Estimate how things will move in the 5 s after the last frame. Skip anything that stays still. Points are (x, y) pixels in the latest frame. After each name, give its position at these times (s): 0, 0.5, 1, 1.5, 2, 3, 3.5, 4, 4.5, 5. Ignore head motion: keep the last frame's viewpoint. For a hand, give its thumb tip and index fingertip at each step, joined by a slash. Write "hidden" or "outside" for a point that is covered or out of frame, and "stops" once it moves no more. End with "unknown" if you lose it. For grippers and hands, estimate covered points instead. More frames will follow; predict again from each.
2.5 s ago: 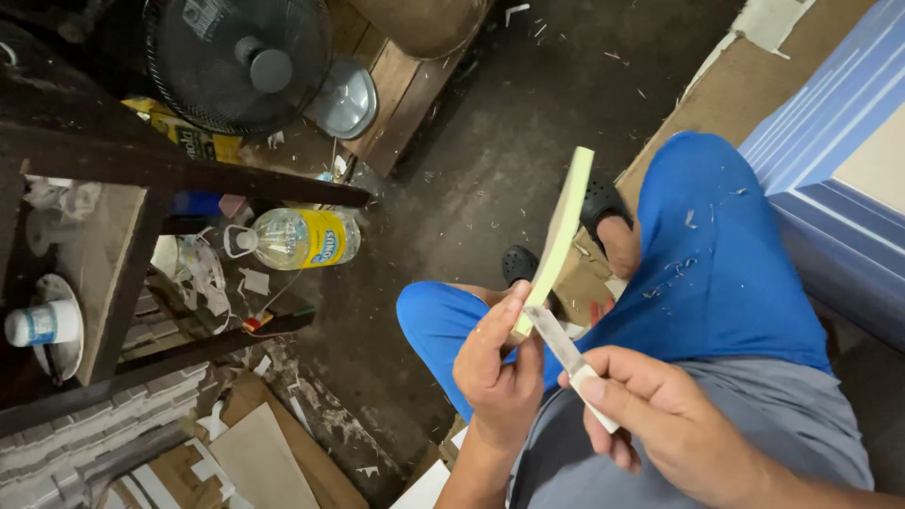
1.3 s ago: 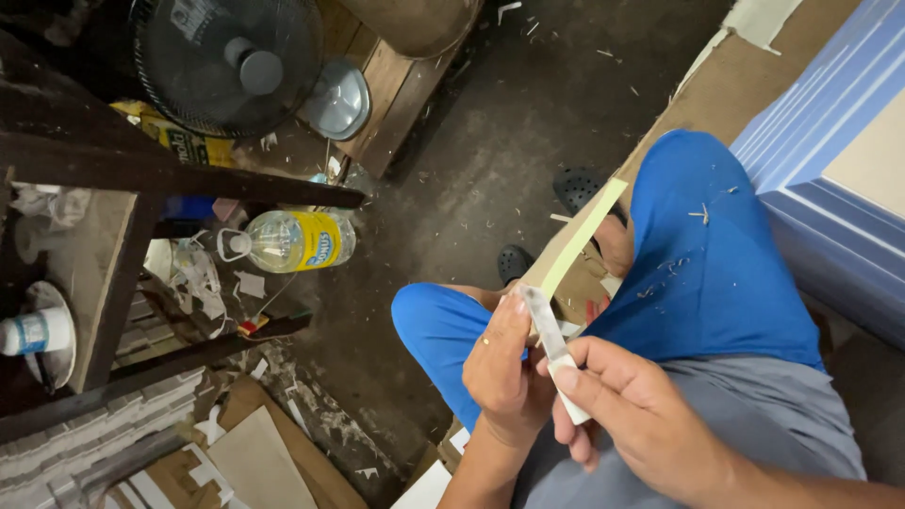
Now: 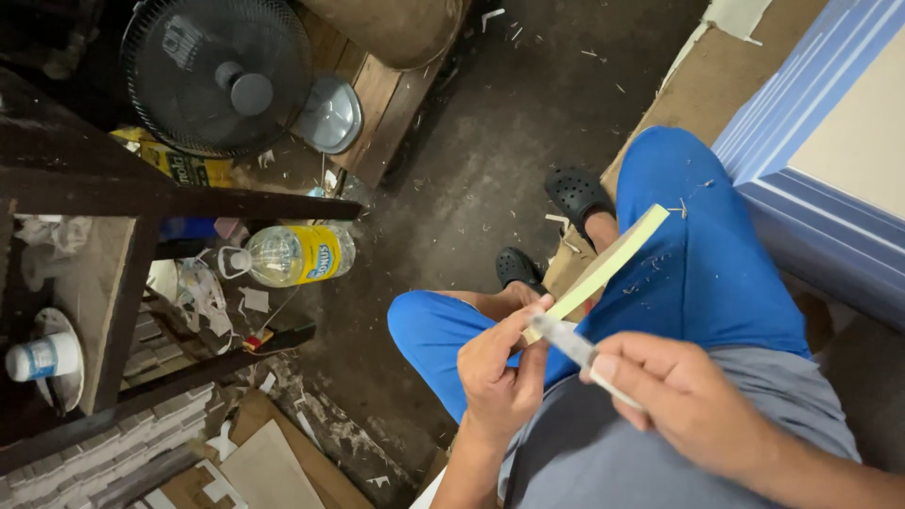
white-handled knife: (585, 356) (570, 339) (599, 288) (570, 264) (658, 269) (553, 370) (545, 362) (529, 344) (521, 328) (596, 289)
green paper pad with brown cover: (597, 271) (591, 274) (580, 273) (546, 284) (524, 281) (524, 254) (523, 255) (526, 254) (516, 265) (523, 268)
left hand: (541, 336)/(535, 308) (548, 334)/(543, 304) (549, 327)/(541, 302) (533, 332)/(521, 305) (513, 312)/(501, 288) (511, 303)/(496, 285) (527, 304)/(503, 283) (515, 320)/(501, 282) (517, 319)/(505, 290) (518, 309)/(508, 290)
right hand: (609, 364)/(592, 381) (592, 345)/(578, 369) (601, 314)/(585, 308) (561, 278)/(560, 277) (626, 279)/(621, 279) (562, 369)/(541, 389) (546, 361)/(525, 373) (530, 334)/(503, 350) (527, 320)/(505, 346) (600, 300)/(581, 310)

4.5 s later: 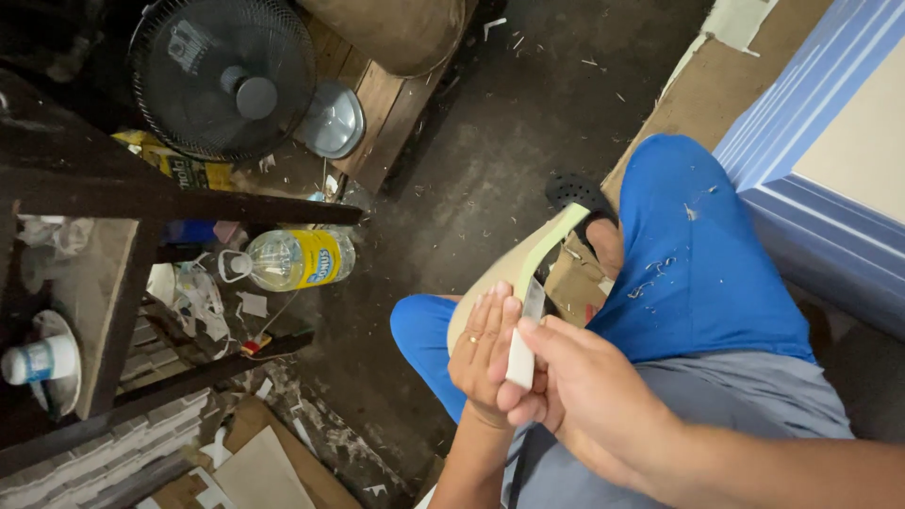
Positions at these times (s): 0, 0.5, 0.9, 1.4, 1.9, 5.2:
white-handled knife: (526, 332) (601, 294) (580, 308) (636, 231) (631, 216) outside
green paper pad with brown cover: (520, 269) (530, 271) (536, 273) (528, 271) (545, 283) outside
left hand: (522, 324)/(510, 294) (523, 313)/(512, 294) (524, 316)/(513, 291) (516, 308)/(498, 284) (480, 293)/(485, 239) unknown
right hand: (532, 325)/(509, 351) (605, 305)/(586, 315) (555, 324)/(548, 298) (611, 248)/(618, 277) (587, 232)/(577, 225) outside

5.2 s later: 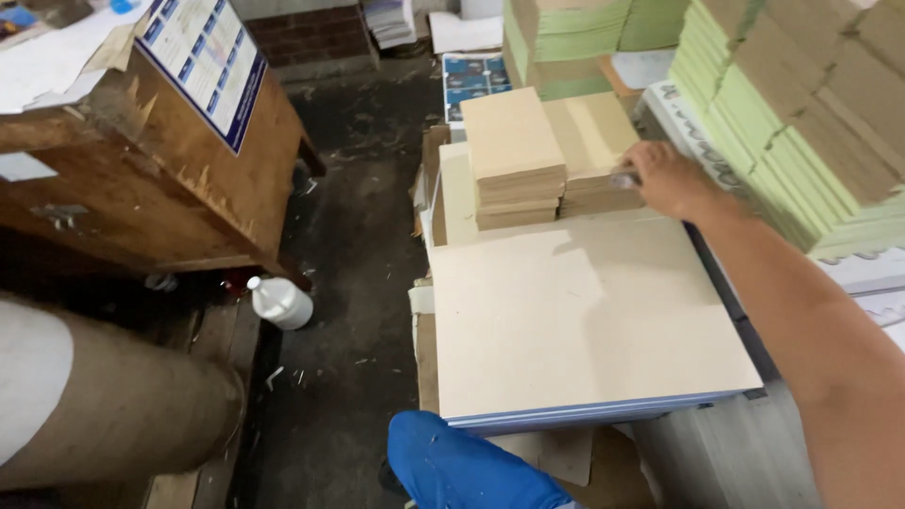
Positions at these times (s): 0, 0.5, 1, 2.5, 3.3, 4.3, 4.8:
white-handled knife: (626, 178) (638, 150) (720, 193) outside outside outside outside
green paper pad with brown cover: (591, 133) (588, 120) (616, 213) outside outside outside outside
right hand: (627, 185)/(630, 163) (659, 153)/(635, 152) (744, 182)/(702, 152) outside outside outside outside

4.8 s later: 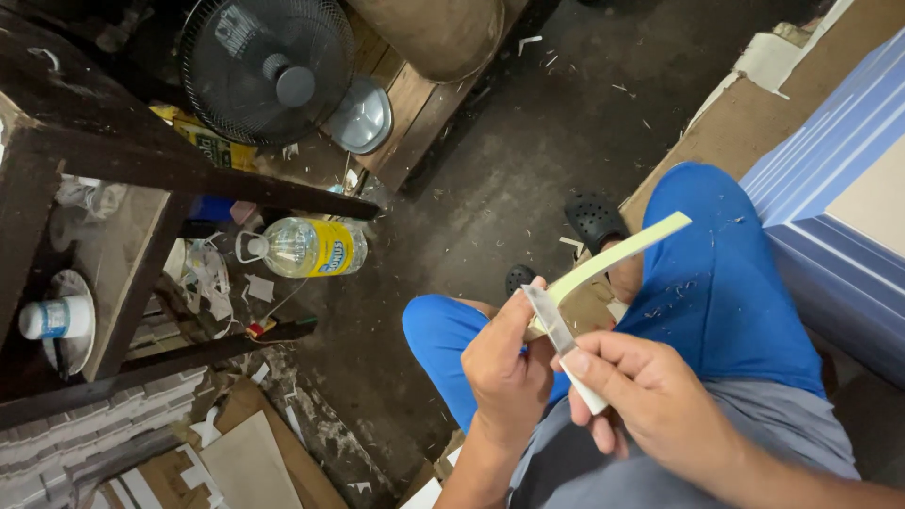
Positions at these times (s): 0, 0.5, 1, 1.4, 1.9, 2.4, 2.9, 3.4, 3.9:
white-handled knife: (563, 345) (555, 345) (552, 333) (574, 332) (570, 309) (584, 333) (572, 335) (597, 360) (648, 296)
green paper pad with brown cover: (594, 266) (582, 252) (584, 246) (596, 258) (612, 267) (608, 266) (611, 267) (608, 270) (598, 283)
left hand: (546, 323)/(537, 286) (547, 322)/(524, 291) (551, 322)/(531, 289) (545, 322)/(533, 287) (558, 320)/(548, 299) (555, 322)/(554, 297) (552, 325)/(556, 290) (554, 322)/(552, 290) (557, 325)/(552, 298)
right hand: (581, 360)/(553, 368) (568, 359)/(544, 371) (565, 347)/(544, 365) (589, 345)/(564, 362) (587, 314)/(574, 344) (601, 339)/(580, 366) (593, 344)/(581, 373) (619, 367)/(603, 383) (633, 311)/(634, 341)

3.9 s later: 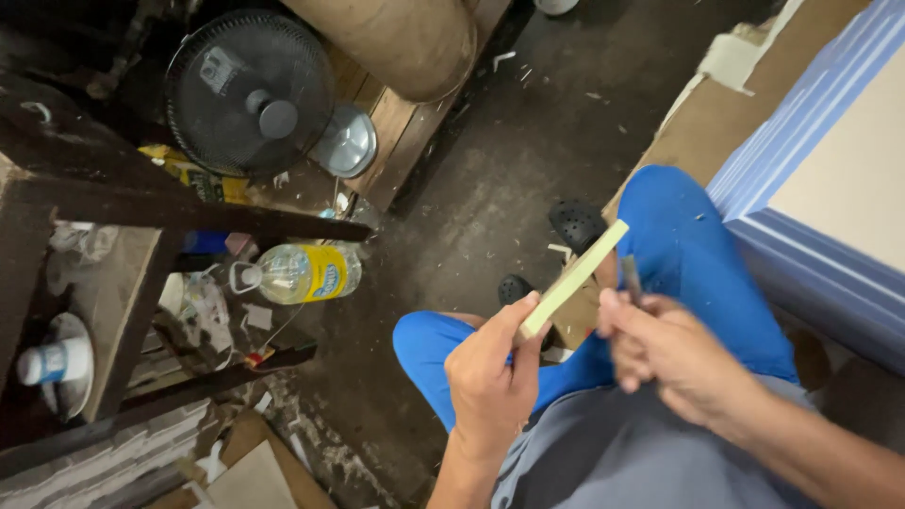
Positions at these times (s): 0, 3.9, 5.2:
white-handled knife: (632, 287) hidden (464, 321)
left hand: (538, 323)/(530, 298) (706, 400)/(664, 253) (410, 325)/(400, 302)

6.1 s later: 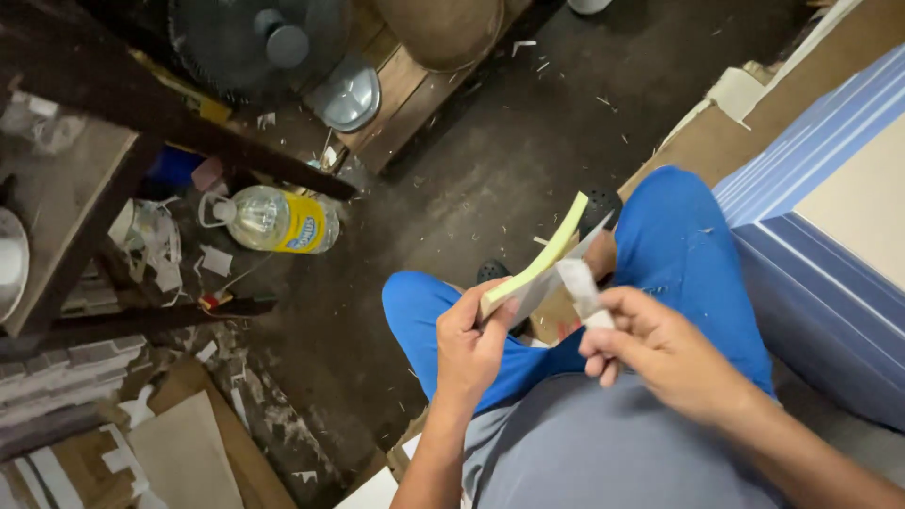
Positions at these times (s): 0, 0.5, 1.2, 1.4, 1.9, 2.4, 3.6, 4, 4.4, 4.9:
white-handled knife: (590, 304) (558, 320) (547, 310) (552, 320) (550, 318) (551, 322) (562, 316) (554, 317) (567, 336) (567, 330)
green paper pad with brown cover: (544, 263) (550, 252) (580, 257) (575, 253) (569, 243) (573, 240) (600, 270) (596, 268) (602, 278) (603, 275)
left hand: (513, 302)/(510, 282) (518, 295)/(518, 275) (526, 306)/(536, 274) (526, 305)/(537, 271) (530, 299)/(532, 261) (542, 299)/(537, 263) (540, 313)/(551, 280) (540, 316)/(551, 284) (545, 319)/(555, 286) (542, 323)/(559, 288)
right hand: (600, 328)/(585, 309) (572, 326)/(550, 333) (560, 320)/(537, 331) (565, 327)/(542, 337) (563, 330)/(541, 342) (565, 334)/(540, 346) (575, 323)/(561, 346) (573, 327)/(556, 345) (582, 339)/(564, 361) (586, 339)/(569, 360)

